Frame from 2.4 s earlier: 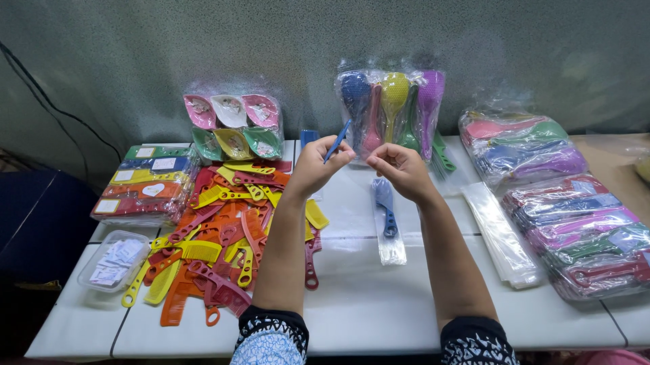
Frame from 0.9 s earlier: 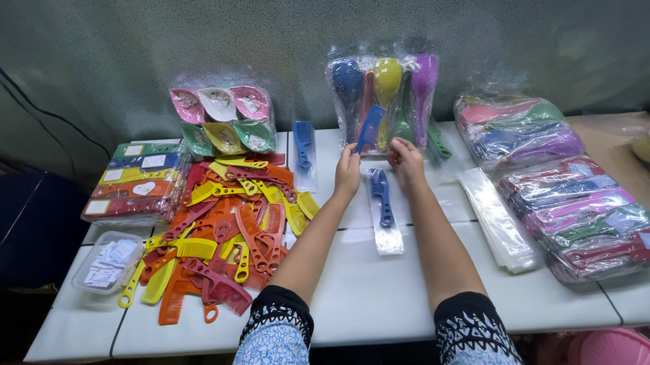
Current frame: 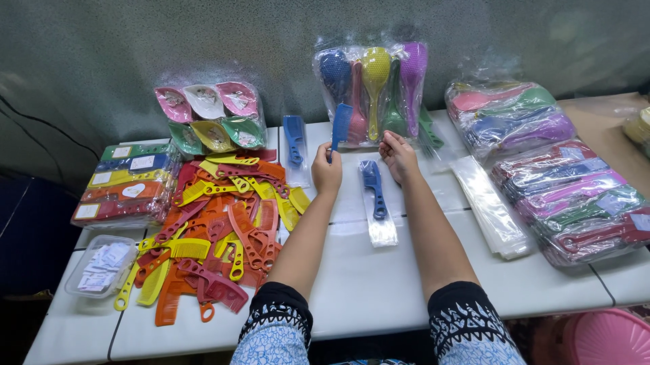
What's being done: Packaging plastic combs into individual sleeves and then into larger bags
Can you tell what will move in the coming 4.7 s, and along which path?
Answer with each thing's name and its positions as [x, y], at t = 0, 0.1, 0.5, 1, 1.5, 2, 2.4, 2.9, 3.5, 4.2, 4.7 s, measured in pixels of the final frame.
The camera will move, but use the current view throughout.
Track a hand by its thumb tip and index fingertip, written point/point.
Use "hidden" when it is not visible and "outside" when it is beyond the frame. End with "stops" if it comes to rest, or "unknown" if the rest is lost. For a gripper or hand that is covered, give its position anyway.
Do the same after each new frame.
blue plastic comb: [338, 130] [340, 133] [350, 139] [355, 140] [357, 142] [359, 142] stops
clear plastic sleeve: [422, 154] [424, 153] [421, 153] [418, 148] [416, 144] [417, 140] [417, 135] [414, 129] stops
left hand: [332, 154]/[333, 145] [332, 155]/[335, 148] [336, 158]/[342, 151] [341, 153]/[343, 150] [344, 154]/[345, 152] [346, 155]/[348, 152] [347, 155]/[349, 152] [348, 156]/[351, 152] [341, 151]/[341, 142] [340, 151]/[343, 141] [342, 150]/[339, 137]

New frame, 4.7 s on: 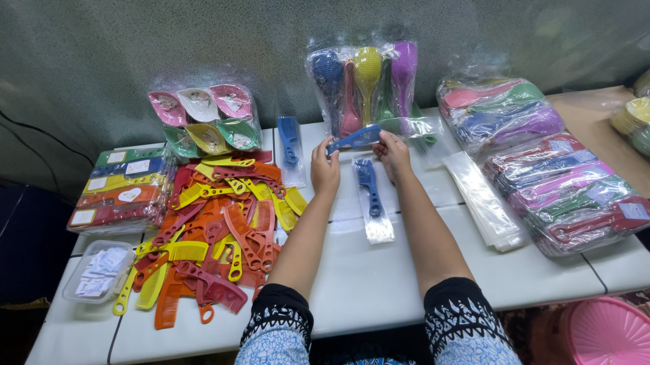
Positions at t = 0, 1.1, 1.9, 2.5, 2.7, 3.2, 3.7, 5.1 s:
blue plastic comb: [353, 138] [352, 137] [355, 135] [363, 136] [361, 137] [361, 137] [368, 137] [371, 138]
clear plastic sleeve: [407, 128] [408, 130] [409, 129] [397, 127] [397, 129] [396, 129] [396, 129] [385, 134]
right hand: [381, 133]/[378, 132] [379, 133]/[378, 129] [387, 130]/[383, 129] [378, 134]/[379, 139] [375, 133]/[377, 134] [371, 133]/[376, 135] [370, 139]/[374, 144] [372, 137]/[374, 144]

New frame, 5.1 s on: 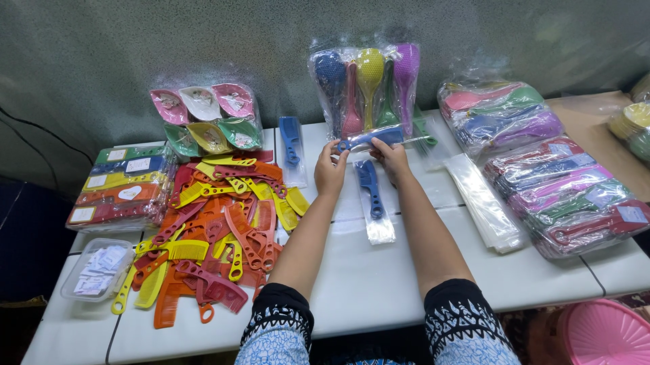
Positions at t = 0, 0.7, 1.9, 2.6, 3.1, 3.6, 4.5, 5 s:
clear plastic sleeve: [384, 136] [386, 137] [373, 136] [372, 135] [367, 134] [369, 132] [375, 132] [369, 130]
left hand: [347, 152]/[338, 143] [348, 150]/[348, 143] [340, 147]/[339, 145] [337, 147]/[338, 143] [332, 146]/[333, 142] [336, 144]/[334, 137] [342, 142]/[341, 138] [337, 144]/[338, 139]
right hand: [371, 139]/[373, 145] [369, 139]/[372, 145] [384, 132]/[388, 141] stops

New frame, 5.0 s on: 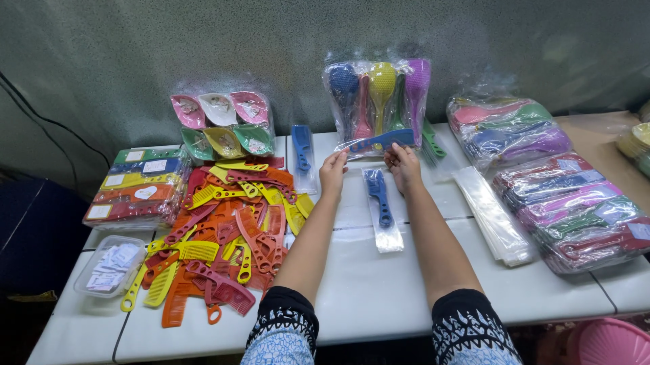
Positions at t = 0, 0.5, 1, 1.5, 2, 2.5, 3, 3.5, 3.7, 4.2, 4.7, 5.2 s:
blue plastic comb: [382, 140] [384, 140] [393, 142] [373, 153] [353, 152] [364, 150] [381, 156] [354, 163] [354, 167] [351, 167] [381, 198] [384, 202]
clear plastic sleeve: [377, 141] [380, 141] [390, 145] [373, 157] [354, 155] [364, 155] [381, 161] [354, 169] [354, 173] [351, 173] [382, 205] [385, 209]
sleeved blue comb: hidden hidden hidden hidden hidden hidden hidden [381, 204] [381, 204] [389, 206] [402, 185] [386, 202]
left hand: [345, 153]/[346, 149] [346, 152]/[349, 150] [334, 149]/[345, 155] [367, 155]/[365, 147] [350, 158]/[343, 142] [359, 159]/[361, 139] [371, 152]/[383, 148] [348, 158]/[349, 139] [348, 161]/[350, 140] [344, 162]/[340, 133] [379, 192]/[367, 160] [373, 179]/[365, 171]
right hand: [393, 142]/[395, 147] [395, 143]/[396, 147] [405, 139]/[405, 147] [378, 146]/[380, 142] [381, 151]/[380, 153] [380, 143]/[374, 144] [384, 134]/[384, 137] [379, 178]/[388, 167] [380, 191]/[388, 172] [388, 188]/[389, 172] [402, 169]/[406, 178] [388, 188]/[395, 190]

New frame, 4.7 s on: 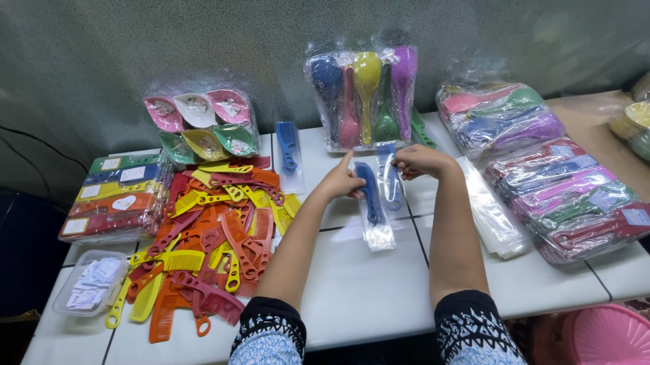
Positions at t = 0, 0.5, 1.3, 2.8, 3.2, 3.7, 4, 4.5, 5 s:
blue plastic comb: [370, 191] [372, 195] [363, 188] [356, 174] [365, 170] [342, 137] [346, 137] [351, 137] [347, 141]
clear plastic sleeve: [371, 198] [374, 202] [366, 195] [359, 182] [369, 174] [342, 128] [347, 128] stops
stack of sleeved blue combs: [375, 210] [375, 210] [368, 197] [361, 186] [368, 174] [341, 129] [346, 128] stops
sleeved blue comb: [390, 176] [374, 195] [365, 191] [358, 178] [367, 172] [342, 132] [347, 131] stops
left hand: [367, 185]/[353, 153] [360, 171]/[353, 164] [369, 180]/[351, 172] [334, 183]/[339, 145] [348, 172]/[357, 146] [343, 155]/[336, 139] [347, 162]/[342, 140] stops
right hand: [389, 160]/[394, 169] [376, 180]/[384, 182] [354, 176]/[371, 176] [343, 161]/[353, 159] [353, 133]/[355, 139] [368, 134]/[356, 140] [348, 145]/[352, 133] [349, 154]/[352, 138] [354, 156]/[349, 147]

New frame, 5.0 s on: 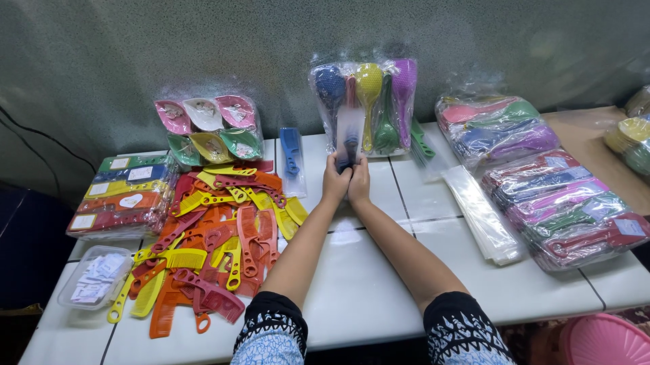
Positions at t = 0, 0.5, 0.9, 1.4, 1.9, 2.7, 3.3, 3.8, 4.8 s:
blue plastic comb: [348, 149] [343, 151] [340, 158] [328, 163] [332, 162] [322, 150] stops
clear plastic sleeve: [348, 140] [344, 142] [346, 161] [332, 171] [335, 171] [324, 160] [319, 161] stops
stack of sleeved blue combs: [348, 140] [344, 142] [346, 161] [332, 171] [335, 173] [324, 161] [319, 161] stops
sleeved blue comb: [348, 143] [344, 145] [344, 160] [330, 167] [334, 168] [323, 156] [319, 157] stops
left hand: [350, 168]/[344, 149] [346, 166]/[338, 150] [326, 158]/[331, 144] [315, 155]/[327, 148] [306, 157]/[310, 130] [298, 161]/[301, 150] stops
right hand: [355, 164]/[350, 155] [350, 163]/[348, 149] [359, 150]/[349, 146] [338, 161]/[325, 170] [338, 174]/[334, 181] [323, 162]/[336, 162] [320, 162]/[334, 149] [321, 161]/[329, 152] [321, 155]/[327, 154]

